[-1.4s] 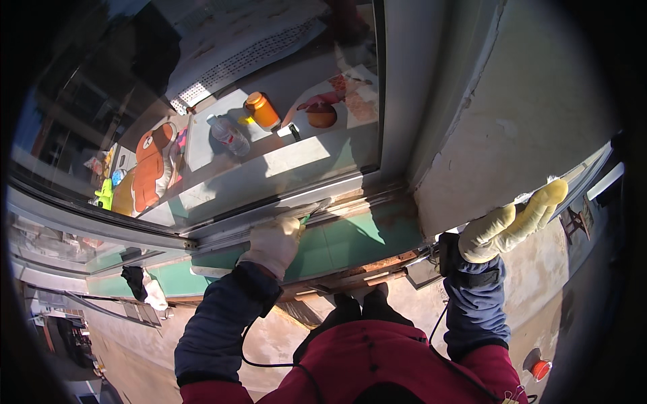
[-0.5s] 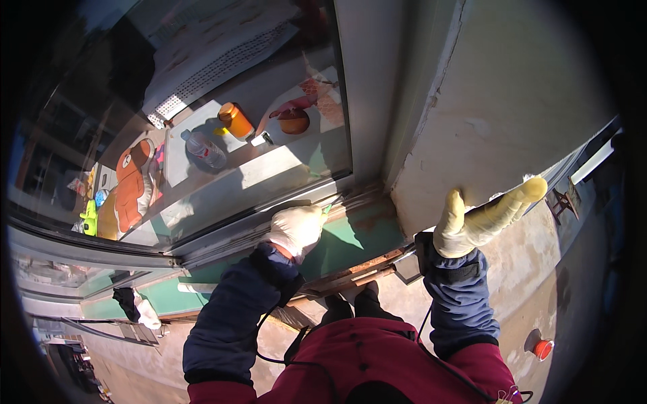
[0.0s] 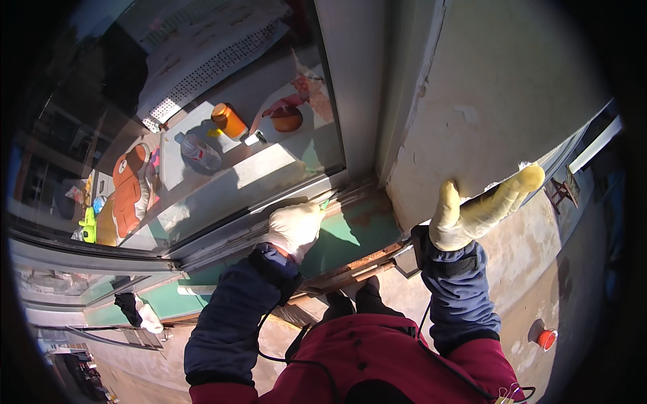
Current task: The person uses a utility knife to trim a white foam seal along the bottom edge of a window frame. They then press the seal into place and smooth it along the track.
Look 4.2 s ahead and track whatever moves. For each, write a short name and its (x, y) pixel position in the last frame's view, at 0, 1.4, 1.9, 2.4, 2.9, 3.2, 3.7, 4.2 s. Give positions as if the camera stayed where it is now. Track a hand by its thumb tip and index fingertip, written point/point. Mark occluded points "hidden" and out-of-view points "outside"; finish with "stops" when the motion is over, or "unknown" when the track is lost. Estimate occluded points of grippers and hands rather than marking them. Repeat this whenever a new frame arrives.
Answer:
green toothbrush: (325, 205) (343, 196) (345, 200) (329, 203) (318, 224) (332, 241) (372, 252) (402, 248)
left hand: (321, 213)/(309, 219) (344, 203)/(336, 211) (344, 208)/(331, 211) (325, 210)/(314, 215) (319, 238)/(329, 238) (334, 250)/(343, 248) (287, 278)/(285, 256) (190, 293)/(186, 268)
right hand: (427, 182)/(521, 174) (424, 181)/(518, 171) (424, 181)/(520, 168) (427, 180)/(523, 167) (459, 252)/(464, 244) (329, 285)/(343, 260) (365, 284)/(365, 275) (395, 271)/(392, 264)

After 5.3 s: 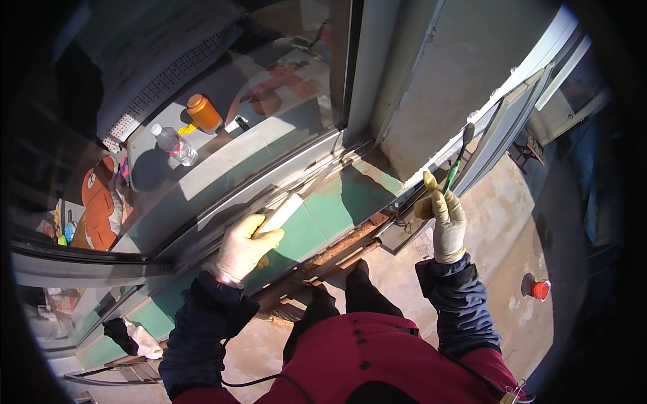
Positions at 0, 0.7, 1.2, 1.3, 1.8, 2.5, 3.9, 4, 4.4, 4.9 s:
green toothbrush: (454, 169) (457, 161) (457, 161) (458, 161) (459, 159) stops
white-handled crevice brush with bent metal head: (286, 211) (298, 171) (313, 164) (314, 165) (315, 161) (316, 161) (329, 171) (330, 185) (329, 161) (330, 156)
left hand: (279, 235)/(275, 228) (283, 192)/(276, 188) (299, 185)/(293, 175) (300, 186)/(295, 176) (299, 182)/(296, 174) (298, 182)/(292, 172) (311, 195)/(308, 166) (303, 207)/(306, 174) (311, 181)/(308, 157) (313, 177)/(307, 163)
right hand: (436, 193)/(426, 183) (436, 171)/(428, 168) (437, 171)/(429, 169) (438, 171)/(430, 168) (440, 168)/(430, 169) stops

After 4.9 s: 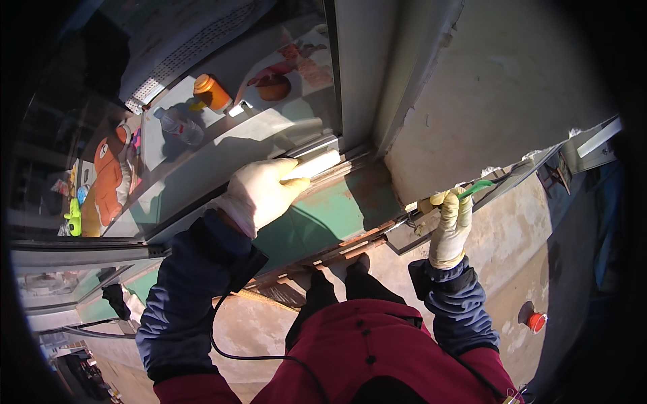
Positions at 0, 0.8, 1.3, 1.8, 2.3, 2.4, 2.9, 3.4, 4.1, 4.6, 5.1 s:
white-handled crevice brush with bent metal head: (321, 164) (327, 175) (316, 180) (310, 171) (323, 167) (325, 169) (329, 176) (286, 195) (299, 177) (331, 168) (325, 183)
left hand: (302, 184)/(299, 165) (305, 193)/(305, 164) (291, 201)/(295, 165) (292, 189)/(287, 171) (303, 188)/(300, 163) (303, 188)/(302, 161) (307, 195)/(306, 165) (265, 216)/(264, 188) (280, 197)/(274, 174) (310, 186)/(307, 164) (297, 204)/(301, 171)

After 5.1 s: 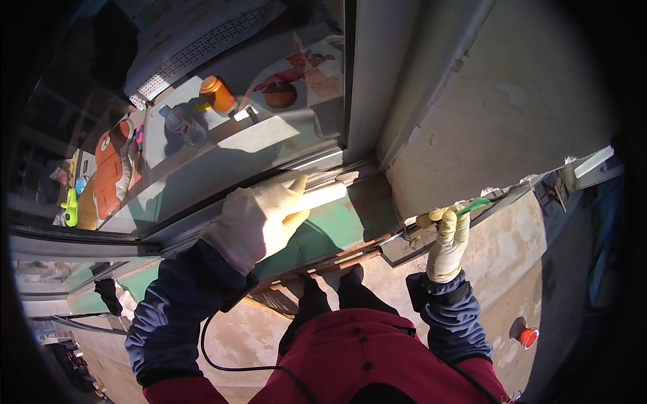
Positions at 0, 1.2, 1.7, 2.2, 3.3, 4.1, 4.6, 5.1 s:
white-handled crevice brush with bent metal head: (328, 194) (344, 217) (335, 224) (328, 211) (331, 195) (325, 222) (297, 216) (308, 192)
left hand: (299, 213)/(305, 180) (315, 221)/(302, 227) (292, 234)/(307, 203) (310, 237)/(308, 203) (312, 217)/(307, 191) (301, 238)/(307, 203) (275, 244)/(270, 216) (286, 211)/(283, 202)

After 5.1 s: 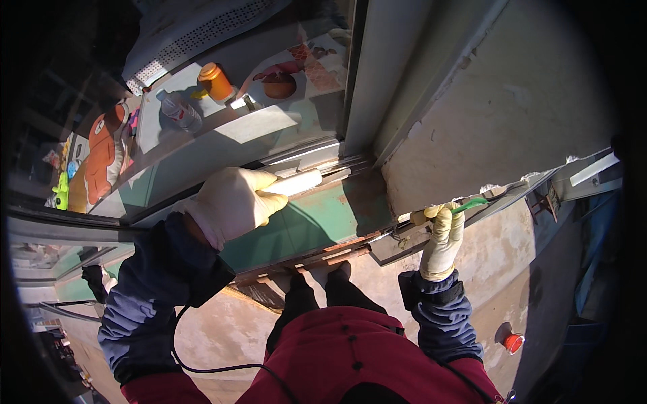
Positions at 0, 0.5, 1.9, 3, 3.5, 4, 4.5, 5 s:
white-handled crevice brush with bent metal head: (302, 183) (297, 182) (323, 179) (322, 188) (322, 219) (314, 204) (331, 176) (327, 189)
left hand: (279, 201)/(276, 191) (274, 198)/(271, 190) (301, 196)/(299, 171) (302, 212)/(300, 183) (292, 226)/(305, 197) (290, 228)/(293, 190) (305, 194)/(303, 174) (303, 206)/(307, 175)

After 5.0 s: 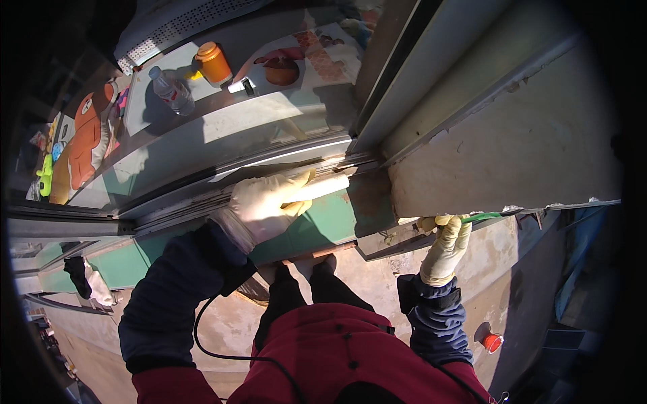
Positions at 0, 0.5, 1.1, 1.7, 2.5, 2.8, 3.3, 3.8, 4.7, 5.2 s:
white-handled crevice brush with bent metal head: (331, 186) (314, 203) (284, 194) (335, 177) (329, 176) (330, 178) (342, 195) (339, 193) (354, 203) (337, 183)
left hand: (303, 203)/(310, 169) (289, 220)/(299, 187) (256, 217)/(257, 184) (307, 197)/(316, 164) (298, 195)/(309, 164) (300, 194)/(311, 160) (311, 213)/(328, 172) (302, 203)/(309, 169) (322, 237)/(331, 199) (310, 205)/(321, 176)

